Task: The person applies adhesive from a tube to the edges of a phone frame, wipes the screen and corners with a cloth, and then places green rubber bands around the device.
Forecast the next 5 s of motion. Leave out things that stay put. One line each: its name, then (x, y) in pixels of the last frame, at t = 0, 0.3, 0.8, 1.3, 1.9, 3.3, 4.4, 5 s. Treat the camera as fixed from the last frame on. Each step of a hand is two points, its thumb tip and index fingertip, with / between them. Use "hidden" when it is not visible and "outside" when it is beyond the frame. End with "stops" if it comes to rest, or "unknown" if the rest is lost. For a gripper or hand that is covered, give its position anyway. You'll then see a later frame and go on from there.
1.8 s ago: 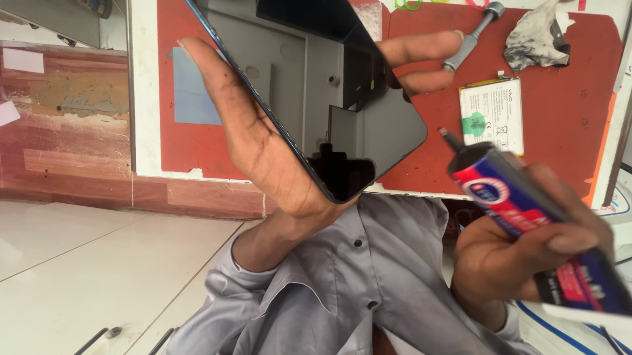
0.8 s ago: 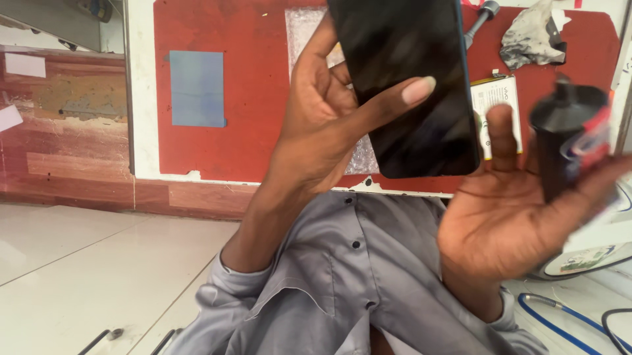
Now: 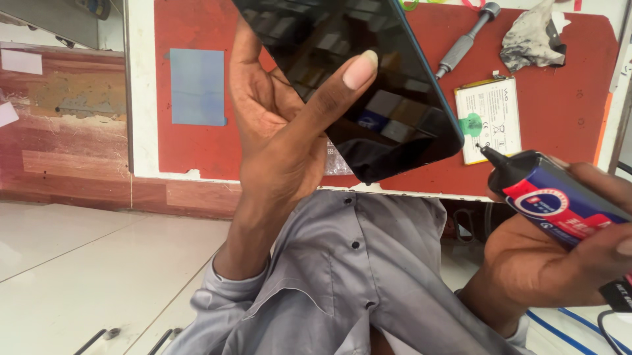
black smartphone with blue frame: (355, 64) (350, 63) (350, 62) (346, 62) (344, 61) (344, 61) (362, 75) (364, 81)
blue and red adhesive tube: (573, 212) (562, 208) (560, 206) (554, 204) (554, 205) (546, 203) (545, 210) (541, 209)
left hand: (356, 74)/(299, 4) (354, 74)/outside (354, 80)/outside (360, 81)/outside (360, 84)/outside (364, 81)/outside (384, 109)/(323, 21) (393, 109)/(327, 11)
right hand: (629, 241)/(578, 193) (621, 240)/(572, 195) (621, 233)/(572, 192) (616, 229)/(570, 188) (610, 224)/(568, 185) (598, 216)/(560, 178) (594, 213)/(561, 178) (590, 215)/(552, 177)

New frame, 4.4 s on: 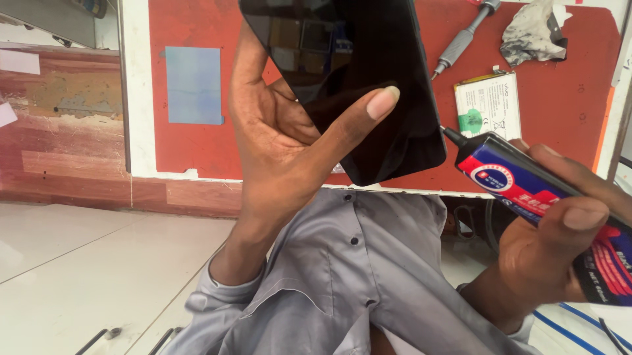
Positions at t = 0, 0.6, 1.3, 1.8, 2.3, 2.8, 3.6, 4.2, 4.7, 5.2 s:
black smartphone with blue frame: (354, 71) (355, 77) (359, 83) (370, 90) (370, 92) (372, 92) (382, 98) (380, 99) (382, 108) (392, 121)
blue and red adhesive tube: (541, 205) (538, 204) (537, 209) (540, 211) (542, 219) (538, 213) (545, 212) (540, 214) (541, 213) (523, 218)
left hand: (376, 104)/(313, 17) (385, 104)/(316, 6) (385, 114)/(327, 22) (394, 121)/(342, 21) (397, 123)/(346, 31) (399, 127)/(346, 27) (403, 137)/(361, 33) (400, 140)/(357, 40) (399, 145)/(354, 49) (404, 158)/(370, 64)
right hand: (589, 207)/(557, 172) (585, 208)/(548, 172) (583, 210)/(550, 166) (580, 221)/(554, 168) (575, 227)/(551, 179) (558, 217)/(549, 172) (584, 235)/(562, 177) (562, 219)/(550, 166) (574, 220)/(561, 163) (544, 207)/(532, 162)

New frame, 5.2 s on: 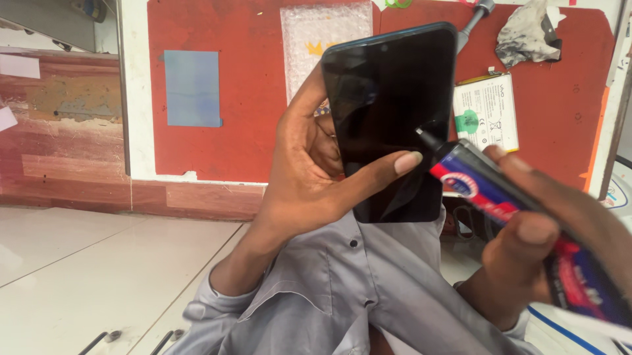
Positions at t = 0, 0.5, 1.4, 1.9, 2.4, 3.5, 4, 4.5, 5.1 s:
black smartphone with blue frame: (391, 123) (385, 117) (386, 116) (386, 117) (383, 115) (389, 125) (386, 123) (381, 123) (369, 113)
blue and red adhesive tube: (521, 219) (539, 219) (542, 203) (541, 200) (522, 205) (519, 199) (518, 205) (514, 210) (557, 225)
left hand: (403, 160)/(369, 67) (400, 158)/(362, 55) (399, 154)/(360, 57) (400, 153)/(359, 60) (399, 150)/(358, 61) (406, 154)/(366, 64) (400, 153)/(364, 70) (395, 151)/(358, 68) (389, 144)/(350, 58)
right hand: (541, 208)/(529, 164) (579, 214)/(565, 168) (568, 224)/(563, 167) (560, 217)/(548, 165) (543, 194)/(535, 151) (539, 199)/(539, 155) (531, 194)/(531, 160) (518, 194)/(517, 160) (606, 239)/(582, 186)

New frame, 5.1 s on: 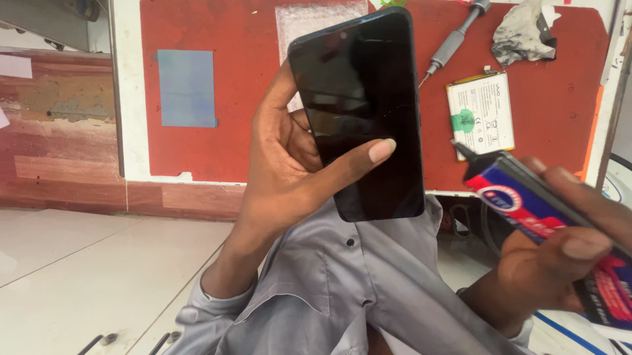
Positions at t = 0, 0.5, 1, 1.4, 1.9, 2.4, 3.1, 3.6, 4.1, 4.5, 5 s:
black smartphone with blue frame: (363, 113) (359, 108) (353, 108) (369, 122) (380, 132) (377, 132) (377, 133) (382, 136) (382, 138) stops
blue and red adhesive tube: (553, 225) (522, 228) (520, 231) (548, 221) (542, 213) (531, 207) (531, 205) (528, 212) (527, 214) (535, 210) (535, 214)
left hand: (384, 144)/(343, 57) (375, 143)/(338, 64) (372, 139)/(336, 64) (385, 156)/(347, 73) (394, 165)/(363, 84) (391, 166)/(357, 81) (391, 170)/(360, 90) (397, 173)/(365, 92) (392, 177)/(364, 91) (397, 178)/(371, 108) (396, 177)/(370, 104)
right hand: (601, 238)/(577, 184) (561, 234)/(541, 184) (535, 244)/(514, 193) (578, 235)/(564, 181) (578, 220)/(571, 165) (550, 215)/(550, 161) (559, 217)/(548, 161) (553, 222)/(566, 171) (546, 203)/(545, 165) (556, 168)/(569, 118) (542, 226)/(549, 173)

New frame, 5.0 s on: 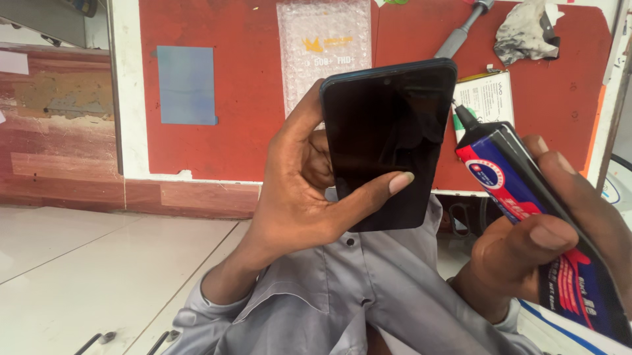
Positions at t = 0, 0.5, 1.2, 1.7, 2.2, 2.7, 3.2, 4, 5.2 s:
black smartphone with blue frame: (386, 143) (385, 142) (383, 144) (384, 145) (387, 149) (388, 150) (389, 152) (401, 154) (402, 157)
blue and red adhesive tube: (536, 215) (534, 214) (535, 211) (535, 209) (538, 203) (536, 211) (547, 207) (560, 218) (551, 228)
left hand: (397, 179)/(371, 105) (398, 178)/(371, 100) (396, 181)/(370, 109) (398, 181)/(372, 111) (399, 185)/(372, 117) (400, 185)/(372, 114) (400, 187)/(372, 124) (395, 185)/(384, 130) (391, 183)/(385, 133)
right hand: (543, 227)/(550, 174) (557, 200)/(571, 157) (551, 209)/(563, 165) (547, 241)/(555, 200) (554, 226)/(565, 172) (553, 188)/(554, 146) (594, 195)/(585, 136) (602, 253)/(582, 209) (599, 268)/(599, 223)

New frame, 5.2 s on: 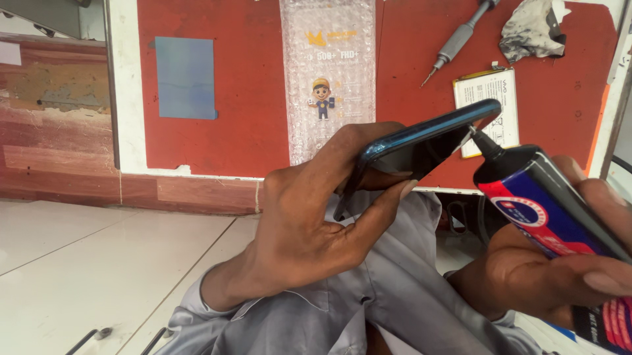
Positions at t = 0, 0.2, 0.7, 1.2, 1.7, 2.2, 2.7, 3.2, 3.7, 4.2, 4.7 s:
black smartphone with blue frame: (413, 158) (412, 158) (414, 158) (414, 158) (414, 157) (431, 161) (434, 163) (435, 163) (435, 162) (434, 160) (442, 160)
blue and red adhesive tube: (561, 232) (566, 227) (562, 232) (565, 228) (576, 221) (548, 250) (541, 254) (540, 255) (540, 255) (527, 257) (528, 266)
left hand: (400, 184)/(396, 132) (400, 183)/(397, 130) (402, 184)/(398, 132) (401, 186)/(397, 134) (401, 186)/(396, 134) (399, 191)/(408, 143) (400, 189)/(408, 137) (401, 188)/(411, 137) (400, 190)/(410, 135) (396, 193)/(404, 140) (406, 191)/(409, 142)
right hand: (611, 274)/(611, 227) (619, 267)/(602, 224) (612, 263)/(591, 221) (618, 268)/(586, 222) (624, 254)/(593, 211) (568, 190)/(611, 321) (576, 201)/(622, 313) (555, 208)/(616, 299) (541, 214)/(606, 274) (527, 228)/(595, 270) (530, 250)/(605, 259)

